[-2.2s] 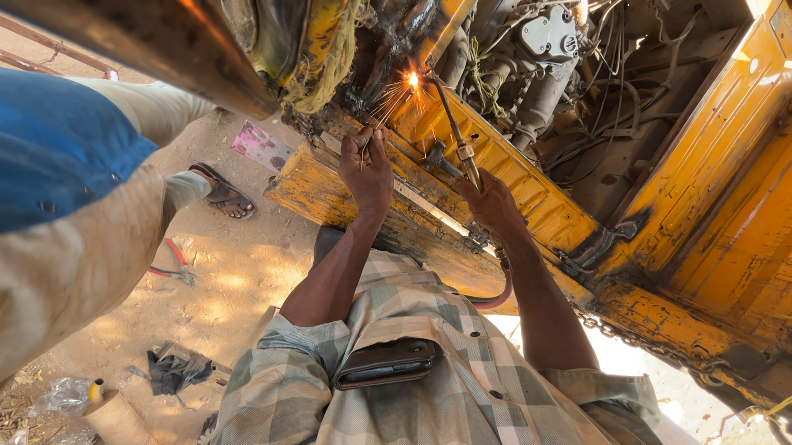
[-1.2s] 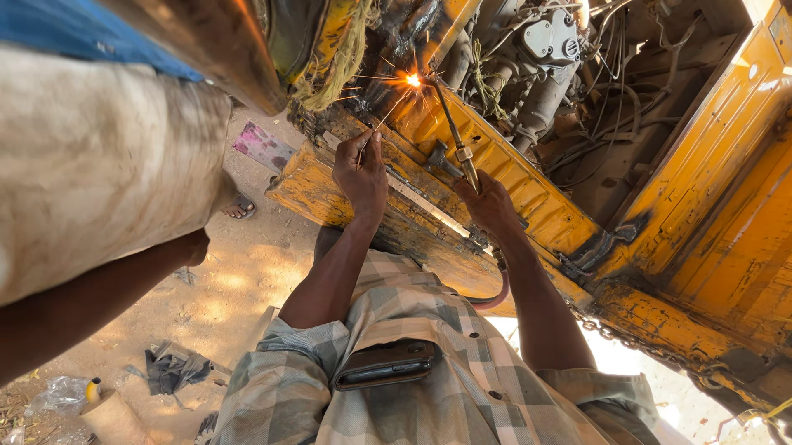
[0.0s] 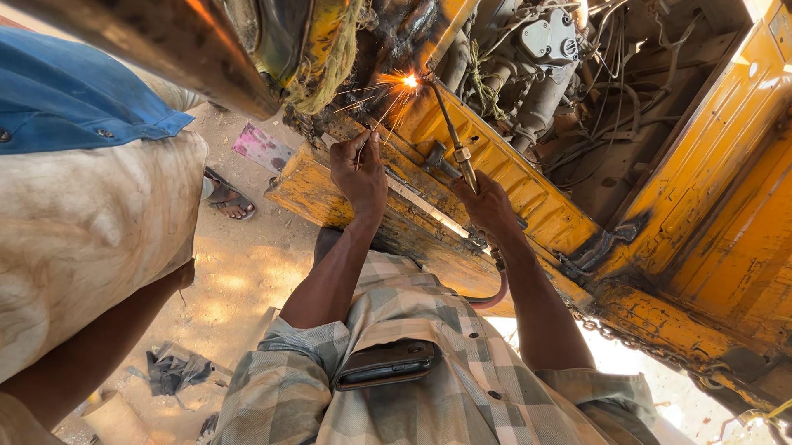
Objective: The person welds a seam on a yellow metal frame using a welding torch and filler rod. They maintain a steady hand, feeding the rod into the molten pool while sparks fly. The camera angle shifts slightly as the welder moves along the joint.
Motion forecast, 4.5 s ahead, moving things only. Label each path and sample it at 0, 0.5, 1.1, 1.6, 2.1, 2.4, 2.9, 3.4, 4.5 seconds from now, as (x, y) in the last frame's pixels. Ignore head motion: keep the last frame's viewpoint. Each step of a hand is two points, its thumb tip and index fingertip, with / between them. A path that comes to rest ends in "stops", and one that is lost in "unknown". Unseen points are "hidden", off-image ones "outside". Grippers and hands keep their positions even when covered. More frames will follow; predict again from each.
gas welding torch: (463, 156) (462, 155) (462, 153) (460, 154) (459, 153) (459, 153) (459, 152) (460, 154) (475, 144)
right hand: (452, 181)/(455, 188) (451, 179)/(453, 187) (450, 177)/(454, 188) (449, 179)/(453, 188) (449, 176)/(452, 186) (448, 176)/(453, 187) (448, 176)/(453, 186) (447, 176)/(452, 186) (465, 168)/(460, 171)

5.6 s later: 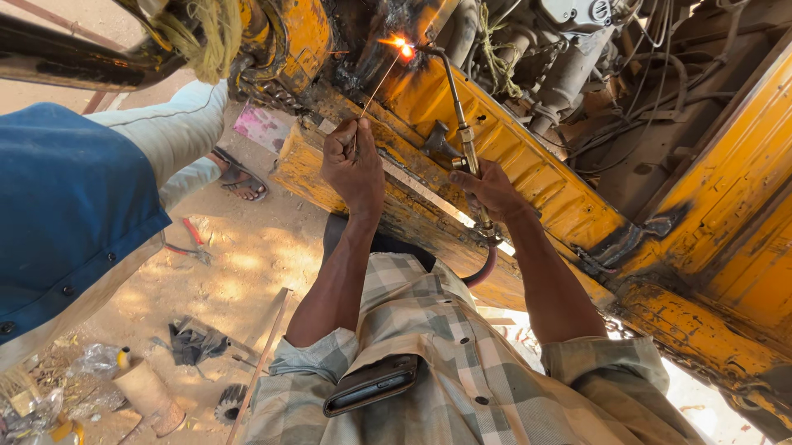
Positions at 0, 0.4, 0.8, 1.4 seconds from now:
right hand: (443, 170)/(457, 175) (453, 151)/(451, 162) (451, 150)/(448, 158) (451, 150)/(445, 154)

